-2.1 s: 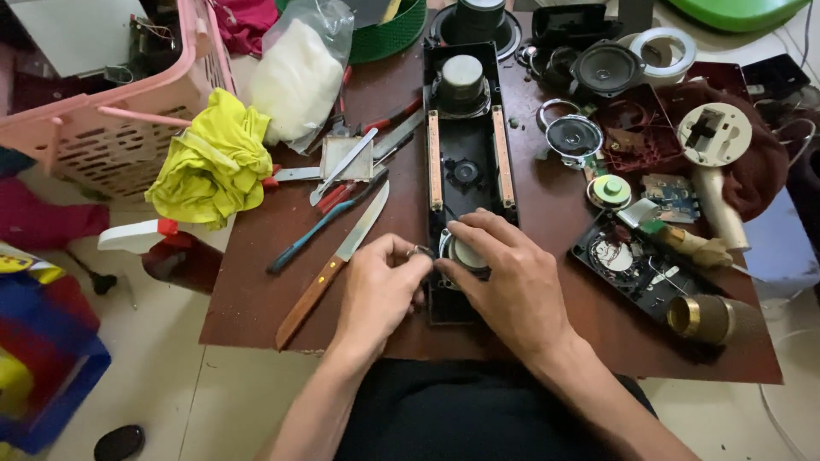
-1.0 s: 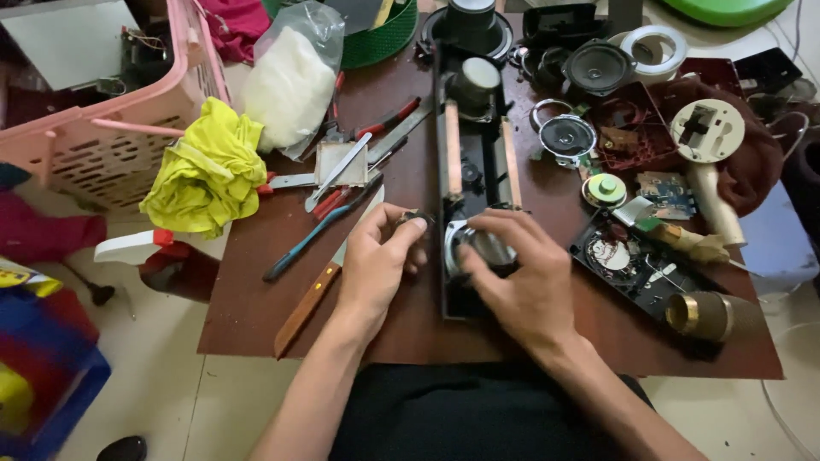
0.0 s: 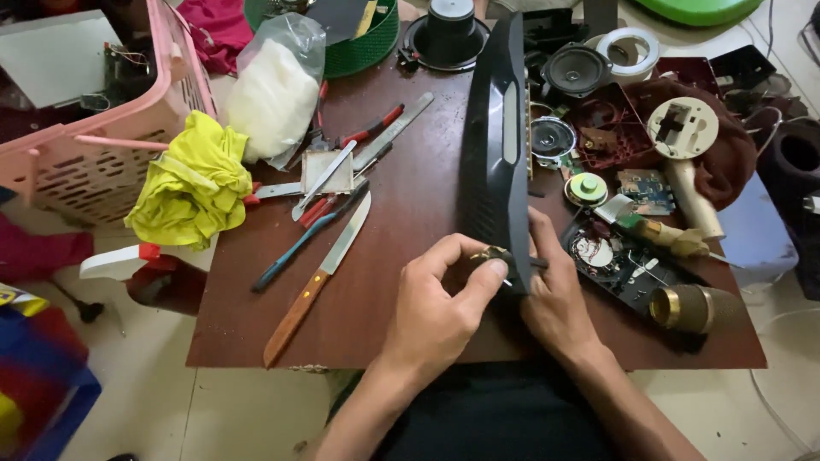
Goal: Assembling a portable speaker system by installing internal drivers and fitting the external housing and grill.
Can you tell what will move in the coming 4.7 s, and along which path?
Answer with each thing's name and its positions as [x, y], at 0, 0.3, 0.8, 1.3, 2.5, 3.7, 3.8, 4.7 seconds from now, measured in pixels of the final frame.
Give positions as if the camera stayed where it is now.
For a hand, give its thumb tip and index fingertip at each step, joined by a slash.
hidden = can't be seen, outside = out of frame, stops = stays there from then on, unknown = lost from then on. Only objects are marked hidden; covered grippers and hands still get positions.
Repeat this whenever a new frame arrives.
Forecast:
small dark scrubbing pad: [487, 257] [482, 224] [478, 180] [477, 189] [480, 199] [484, 189] [490, 168] [471, 145]
left hand: [500, 268]/[499, 266] [508, 232]/[493, 234] [500, 187]/[490, 189] [502, 198]/[489, 201] [507, 208]/[492, 207] [505, 198]/[494, 200] [505, 172]/[495, 173] [489, 150]/[476, 153]
right hand: [509, 238]/[502, 200] [514, 229]/[493, 205] [502, 227]/[487, 208] [504, 226]/[489, 205] [503, 165]/[509, 136] [525, 160]/[495, 166] [523, 165]/[488, 175] [523, 161]/[491, 203]

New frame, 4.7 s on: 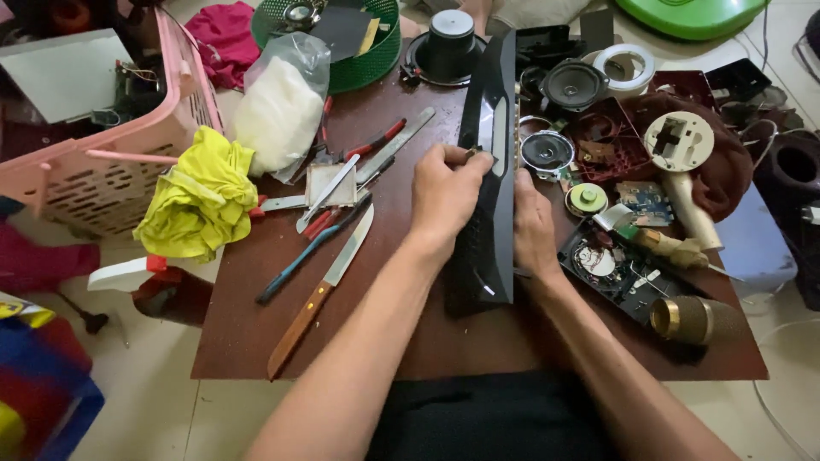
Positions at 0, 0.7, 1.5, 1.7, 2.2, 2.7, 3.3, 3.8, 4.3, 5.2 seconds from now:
long black speaker housing with grille: [495, 166] [495, 172] [488, 164] [485, 165] [476, 160] [468, 165] [476, 162] stops
small dark scrubbing pad: [470, 155] [469, 163] [462, 220] [444, 192] [442, 223] [488, 265] [501, 236] [531, 278] [529, 261] [489, 218]
left hand: [488, 159]/[475, 163] [488, 165]/[474, 169] [477, 227]/[463, 236] [461, 194]/[453, 203] [445, 232]/[442, 223] [503, 268]/[506, 261] [513, 238]/[503, 235] [531, 288]/[524, 284] [531, 268]/[522, 266] [505, 219]/[487, 222]
right hand: [521, 170]/[490, 211] [522, 175]/[494, 214] [508, 201]/[522, 159] [524, 168]/[495, 198] [455, 186]/[486, 165] [504, 169]/[497, 192] [519, 171]/[502, 193] [512, 170]/[503, 198] [506, 166]/[494, 195] [518, 174]/[502, 197]

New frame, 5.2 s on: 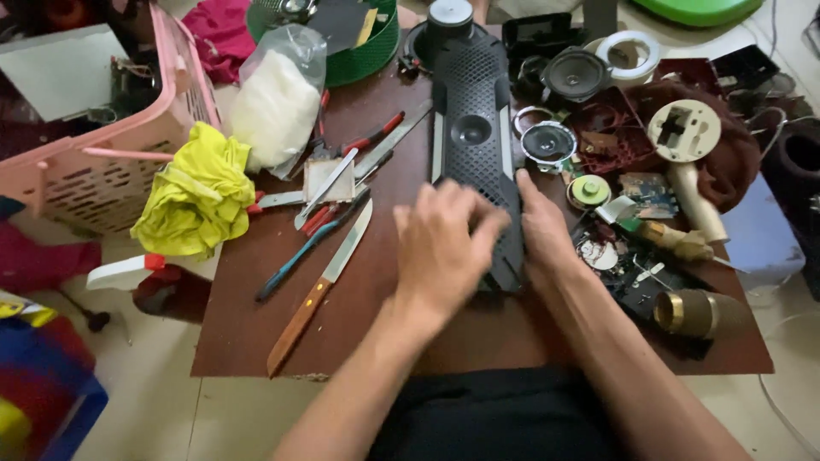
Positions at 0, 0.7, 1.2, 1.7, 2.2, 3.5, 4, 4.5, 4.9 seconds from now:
small dark scrubbing pad: [488, 216] [468, 204] [500, 214] [463, 169] [471, 183] [446, 169] [437, 153] [453, 145] [452, 157]
left hand: [505, 217]/[486, 220] [491, 205]/[472, 212] [509, 219]/[501, 219] [485, 171]/[470, 178] [492, 177]/[479, 190] [462, 169]/[450, 176] [454, 151]/[443, 159] [466, 144]/[455, 149] [468, 159]/[455, 164]
right hand: [518, 170]/[502, 193] [518, 169]/[503, 189] [522, 171]/[509, 188] [519, 170]/[504, 192] [522, 167]/[508, 187] [525, 173]/[513, 193] [523, 170]/[509, 197] [512, 171]/[507, 198] [500, 163]/[501, 190]

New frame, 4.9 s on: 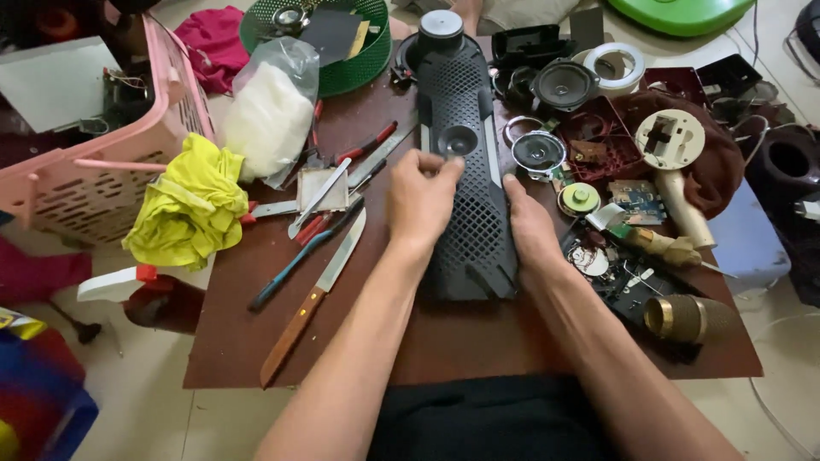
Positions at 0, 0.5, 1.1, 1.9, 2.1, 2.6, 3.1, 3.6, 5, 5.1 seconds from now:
small dark scrubbing pad: [443, 163] [437, 167] [426, 174] [438, 181] [453, 178] [464, 154] [461, 152] [434, 231] [432, 179] [431, 166]
left hand: [459, 164]/[447, 170] [456, 171]/[442, 178] [438, 172]/[428, 182] [454, 180]/[440, 190] [468, 170]/[456, 177] [475, 151]/[460, 156] [473, 147]/[460, 156] [451, 238]/[439, 243] [447, 180]/[433, 187] [445, 166]/[432, 174]
right hand: [491, 169]/[492, 195] [500, 173]/[497, 198] [496, 172]/[497, 195] [499, 177]/[496, 199] [497, 176]/[494, 199] [487, 174]/[485, 199] [488, 177]/[486, 201] [475, 175]/[473, 189] [475, 187]/[481, 163] [479, 185]/[482, 161]

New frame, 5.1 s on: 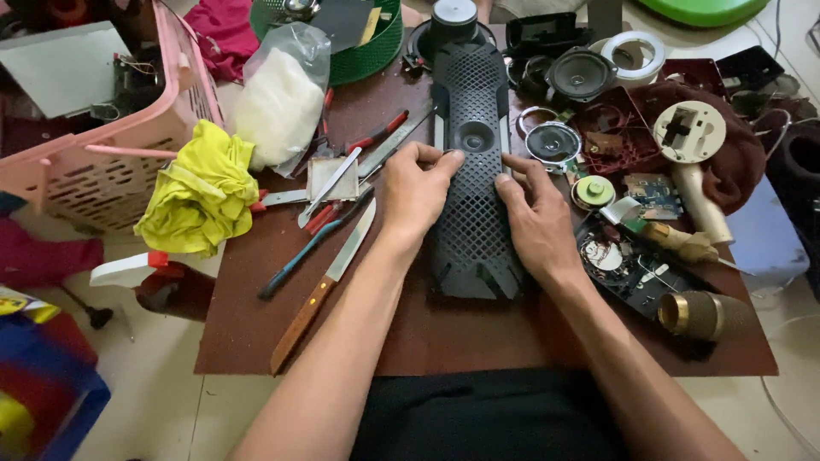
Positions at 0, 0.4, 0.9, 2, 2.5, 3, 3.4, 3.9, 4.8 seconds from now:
small dark scrubbing pad: [443, 156] [447, 197] [468, 236] [453, 211] [444, 229] [441, 227] [456, 238] [479, 243] [461, 251]
left hand: [458, 157]/[444, 164] [465, 201]/[446, 205] [480, 246]/[465, 243] [474, 221]/[445, 226] [464, 231]/[437, 242] [463, 229]/[434, 242] [473, 238]/[448, 251] [493, 246]/[468, 254] [474, 259]/[452, 265]

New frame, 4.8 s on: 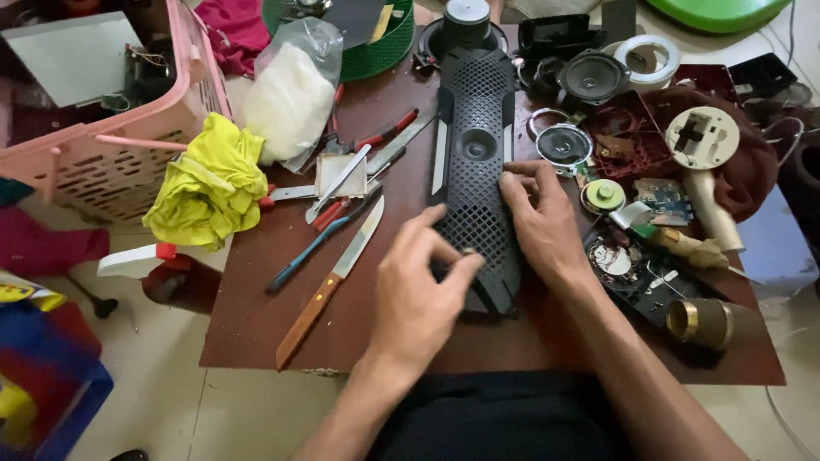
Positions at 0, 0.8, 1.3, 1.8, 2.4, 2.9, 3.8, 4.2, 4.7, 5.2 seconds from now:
small dark scrubbing pad: [465, 254] [427, 207] [421, 183] [436, 220] [447, 250] [460, 268] [450, 198] [449, 169] [448, 152] [446, 154]
left hand: [478, 262]/[455, 267] [441, 206]/[430, 222] [433, 183]/[422, 196] [459, 226]/[431, 242] [469, 259]/[435, 267] [481, 278]/[446, 282] [470, 205]/[445, 218] [469, 173]/[442, 189] [466, 156]/[439, 173] [462, 158]/[435, 174]
right hand: [500, 178]/[499, 164] [485, 174]/[498, 155] [483, 179]/[494, 158] [481, 175]/[493, 156] [483, 177]/[495, 158] [484, 176]/[496, 155] [485, 175]/[497, 156] [487, 175]/[496, 156] [483, 176]/[493, 155] [483, 193]/[491, 168]

